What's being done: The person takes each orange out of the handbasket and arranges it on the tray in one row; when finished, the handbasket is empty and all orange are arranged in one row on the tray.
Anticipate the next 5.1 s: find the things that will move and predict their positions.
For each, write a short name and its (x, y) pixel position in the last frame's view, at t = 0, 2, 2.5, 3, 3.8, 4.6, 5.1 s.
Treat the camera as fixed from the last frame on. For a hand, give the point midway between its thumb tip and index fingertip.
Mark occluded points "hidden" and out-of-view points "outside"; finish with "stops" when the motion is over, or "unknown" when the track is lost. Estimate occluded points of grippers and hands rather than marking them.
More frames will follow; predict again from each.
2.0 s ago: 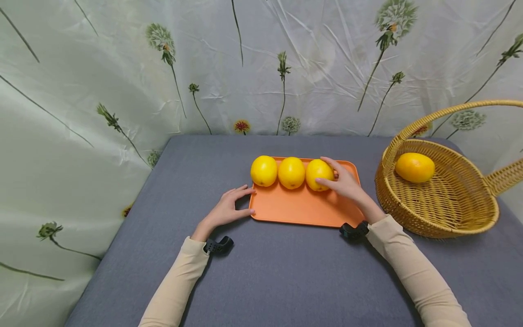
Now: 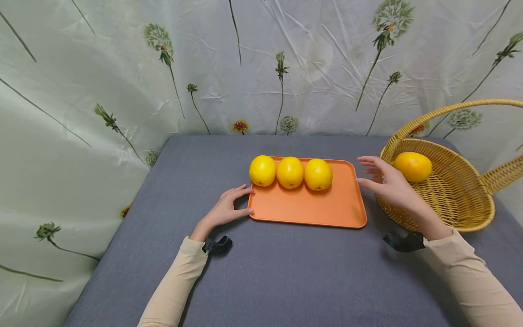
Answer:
oval deep-yellow orange: (413, 166) (413, 166) (412, 163) (412, 160) (412, 160) (418, 156) (429, 156)

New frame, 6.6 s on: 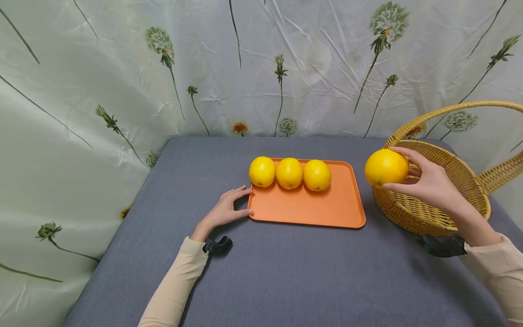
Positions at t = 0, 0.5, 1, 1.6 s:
oval deep-yellow orange: (387, 169) (365, 175) (350, 181) hidden
right hand: (389, 168) (364, 175) (348, 181) unknown

